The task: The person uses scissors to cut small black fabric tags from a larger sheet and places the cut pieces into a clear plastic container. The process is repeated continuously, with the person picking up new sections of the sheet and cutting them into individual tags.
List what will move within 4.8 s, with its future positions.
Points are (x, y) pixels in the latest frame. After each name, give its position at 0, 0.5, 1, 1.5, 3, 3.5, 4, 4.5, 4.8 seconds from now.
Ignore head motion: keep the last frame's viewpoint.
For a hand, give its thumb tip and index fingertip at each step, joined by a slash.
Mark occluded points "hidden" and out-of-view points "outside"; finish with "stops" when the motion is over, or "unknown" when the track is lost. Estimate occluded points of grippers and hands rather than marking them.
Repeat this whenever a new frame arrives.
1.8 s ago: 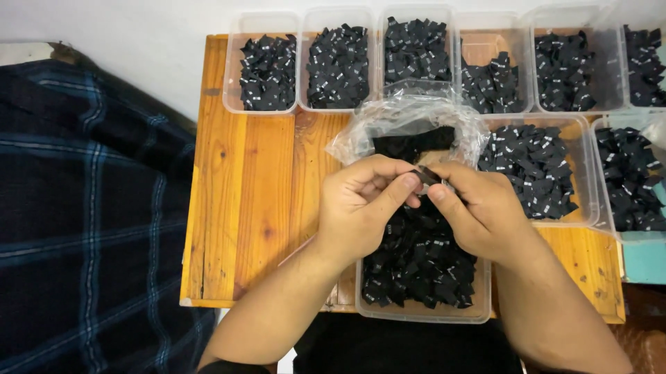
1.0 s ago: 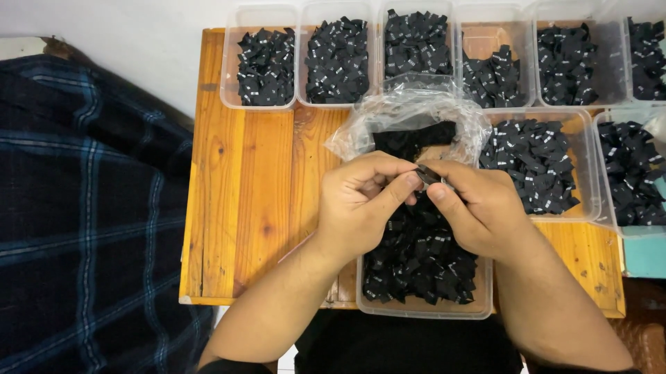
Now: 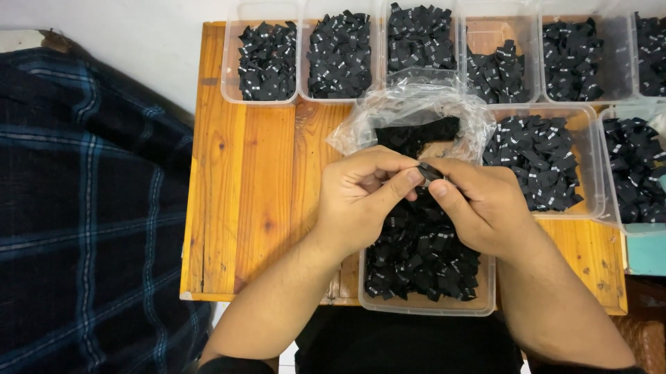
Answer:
black thread snips: (434, 175) (432, 174) (433, 172) (433, 174) (450, 161) (451, 161) (467, 164) (463, 163) (506, 99)
small black fabric tag: (419, 168) (418, 166) (418, 167) (417, 169) (400, 144) (395, 142) (419, 153) (420, 169) (459, 103)
left hand: (416, 170)/(422, 165) (414, 169)/(420, 166) (415, 169)/(422, 162) (416, 171)/(423, 165) (397, 147)/(402, 135) (381, 147)/(398, 130) (406, 162)/(416, 146) (419, 170)/(426, 143) (409, 171)/(421, 173)
right hand: (434, 177)/(417, 167) (431, 177)/(414, 167) (431, 175)/(415, 165) (428, 178)/(414, 167) (436, 164)/(444, 137) (436, 162)/(437, 123) (440, 160)/(438, 140) (434, 163)/(432, 159) (472, 101)/(470, 98)

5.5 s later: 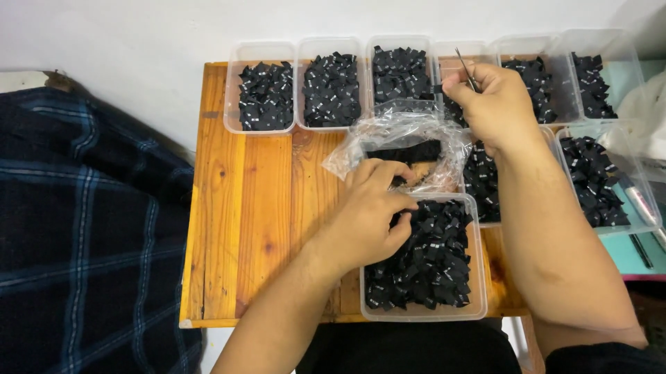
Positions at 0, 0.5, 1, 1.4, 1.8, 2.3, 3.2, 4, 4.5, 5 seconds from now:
black thread snips: (470, 77) (468, 71) (490, 159) (463, 186) (484, 188) (477, 195) (470, 185) (460, 178) (463, 171) (464, 168)
small black fabric tag: hidden hidden hidden hidden hidden (392, 235) (423, 182) (413, 179) (422, 179) (423, 181)
left hand: (409, 216)/(416, 210) (409, 214)/(411, 215) (414, 233)/(413, 227) (415, 243)/(402, 239) (383, 226)/(398, 228) (391, 241)/(392, 240) (418, 188)/(420, 181) (418, 183)/(410, 172) (417, 185)/(413, 167) (417, 186)/(420, 176)
right hand: (448, 81)/(452, 90) (448, 74)/(439, 66) (461, 148)/(447, 143) (438, 191)/(431, 181) (448, 181)/(443, 178) (441, 185)/(438, 184) (437, 180)/(433, 176) (425, 175)/(422, 171) (431, 173)/(426, 172) (433, 173)/(429, 175)

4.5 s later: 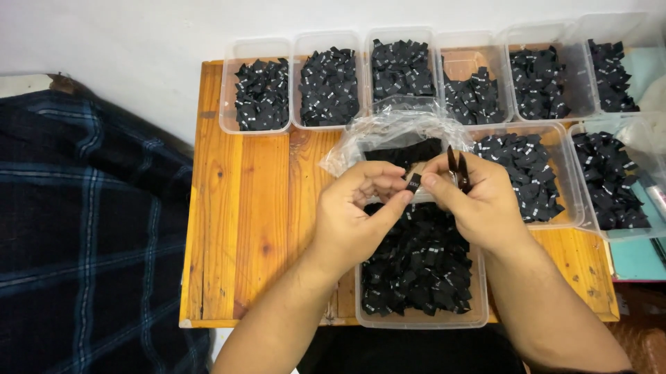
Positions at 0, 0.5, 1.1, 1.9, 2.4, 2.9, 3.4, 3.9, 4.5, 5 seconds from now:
black thread snips: (459, 175) (461, 171) (462, 173) (454, 181) (455, 184) (449, 186) (418, 192) (415, 191) (418, 195) (417, 197)
small black fabric tag: (414, 183) (416, 185) (416, 186) (410, 185) (407, 183) (408, 185) (396, 180) (399, 183) (407, 192) (406, 193)
left hand: (408, 190)/(403, 171) (408, 192)/(410, 181) (413, 197)/(417, 185) (408, 190)/(407, 173) (404, 186)/(403, 171) (404, 187)/(406, 174) (392, 182)/(394, 174) (398, 185)/(401, 176) (405, 194)/(407, 184) (406, 196)/(408, 188)
right hand: (425, 176)/(420, 176) (428, 176)/(424, 178) (429, 177)/(424, 177) (425, 181)/(421, 177) (417, 188)/(417, 180) (424, 189)/(416, 182) (416, 196)/(407, 194) (418, 197)/(413, 204) (419, 201)/(418, 210) (420, 200)/(416, 209)

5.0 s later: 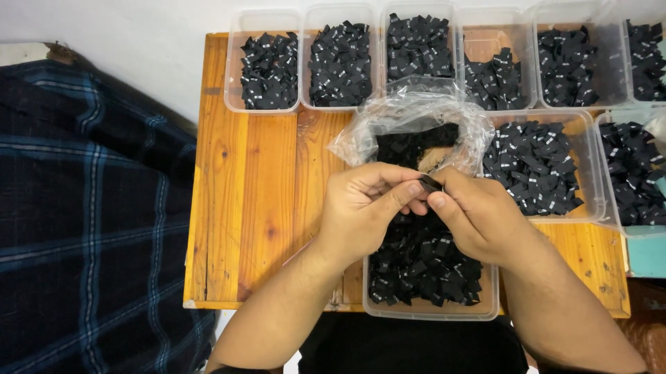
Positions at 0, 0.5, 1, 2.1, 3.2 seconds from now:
black thread snips: (432, 185) (432, 185) (430, 185) (430, 187) (426, 172)
left hand: (421, 184)/(423, 176) (420, 184)/(423, 176) (418, 183)/(422, 176) (421, 186)/(425, 179) (412, 174)/(417, 169)
right hand: (435, 189)/(429, 198) (434, 190)/(431, 201) (434, 192)/(430, 201) (433, 194)/(429, 202) (434, 177)/(447, 203)

